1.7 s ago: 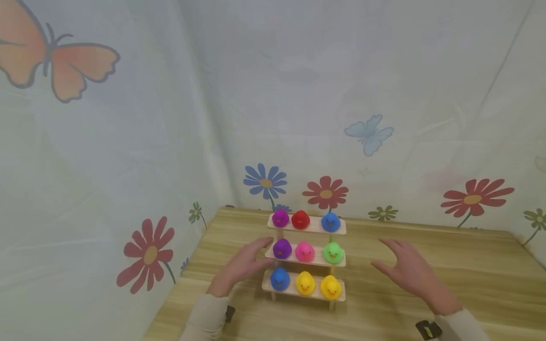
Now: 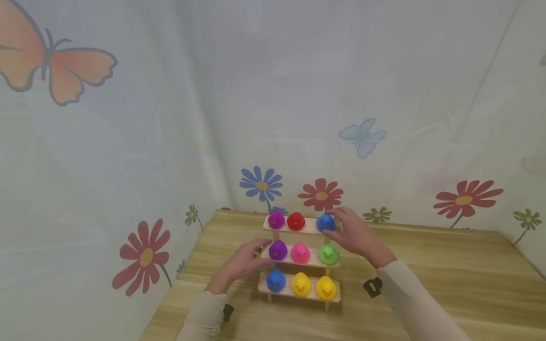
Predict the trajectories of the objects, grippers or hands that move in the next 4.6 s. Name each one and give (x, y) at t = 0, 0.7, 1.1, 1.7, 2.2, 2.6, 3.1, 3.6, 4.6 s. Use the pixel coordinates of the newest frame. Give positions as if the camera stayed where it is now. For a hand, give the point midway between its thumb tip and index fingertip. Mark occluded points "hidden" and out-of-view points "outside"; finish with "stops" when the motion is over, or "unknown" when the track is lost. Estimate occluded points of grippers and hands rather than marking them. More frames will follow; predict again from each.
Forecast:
blue rubber duck: (326, 224) (327, 223) (334, 224) (350, 226) (363, 232) (368, 242) (369, 250) (369, 253) (363, 255)
right hand: (317, 222) (316, 223) (323, 225) (340, 225) (354, 231) (357, 241) (358, 249) (360, 252) (353, 255)

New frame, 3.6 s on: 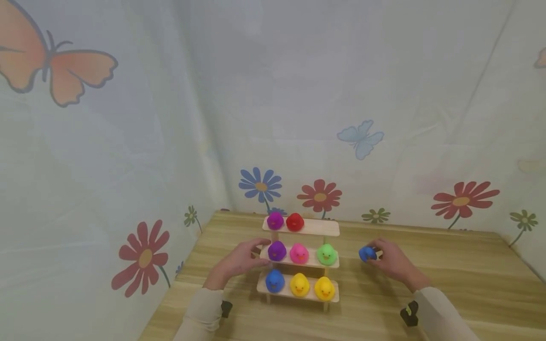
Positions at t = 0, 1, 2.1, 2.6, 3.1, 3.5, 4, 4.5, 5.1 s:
right hand: (358, 252) (352, 256) (352, 254) (354, 250) (347, 253) (336, 253) (322, 252) (314, 254) (315, 252)

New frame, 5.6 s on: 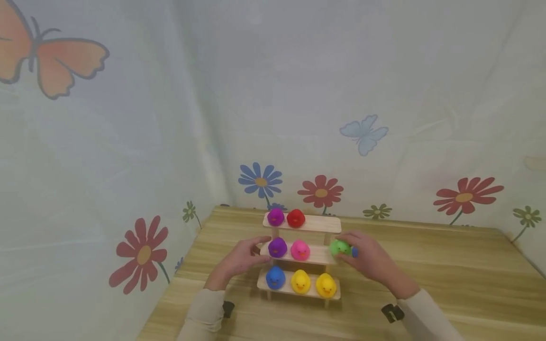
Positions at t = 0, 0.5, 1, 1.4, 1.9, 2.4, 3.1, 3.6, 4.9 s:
green rubber duck: (340, 248) (355, 247) (372, 248) (379, 250) stops
right hand: (329, 246) (344, 245) (359, 247) (369, 248) (372, 250) (370, 249) (370, 250) (371, 248) (362, 262)

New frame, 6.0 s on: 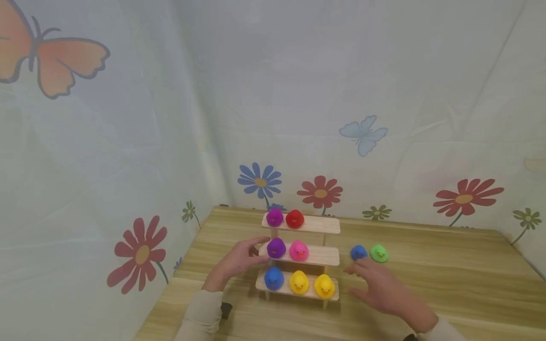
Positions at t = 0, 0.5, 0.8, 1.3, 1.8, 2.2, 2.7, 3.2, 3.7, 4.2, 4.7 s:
yellow rubber duck: (324, 286) (324, 286) (324, 286) (324, 287) (324, 287) (325, 287) (336, 284) (349, 281) (361, 277) (370, 274) (382, 268)
right hand: (339, 279) (324, 282) (319, 283) (316, 284) (315, 287) (315, 286) (326, 282) (339, 278) (351, 275) (359, 271) (372, 264)

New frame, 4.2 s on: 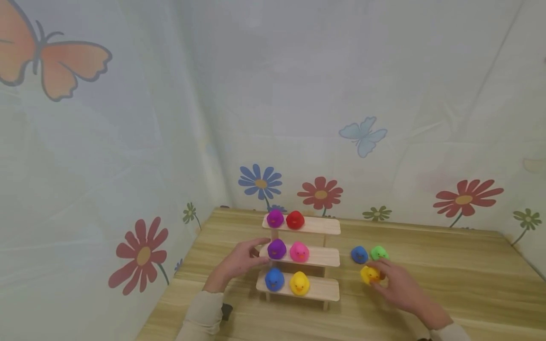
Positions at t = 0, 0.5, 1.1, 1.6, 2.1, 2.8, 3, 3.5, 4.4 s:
yellow rubber duck: (370, 275) (382, 269) (394, 262) (401, 260) stops
right hand: (360, 272) (372, 265) (385, 259) (393, 257) (394, 256) (393, 256) (392, 255) (386, 250) (363, 244)

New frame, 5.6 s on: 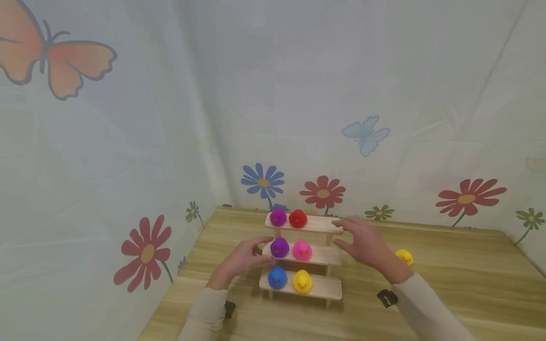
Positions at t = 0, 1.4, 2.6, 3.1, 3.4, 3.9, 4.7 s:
red rubber duck: (298, 219) (298, 219) (298, 218) (298, 218) (298, 218) (305, 218) (337, 222)
right hand: (326, 232) (297, 219) (290, 218) (289, 219) (289, 220) (296, 218) (327, 223)

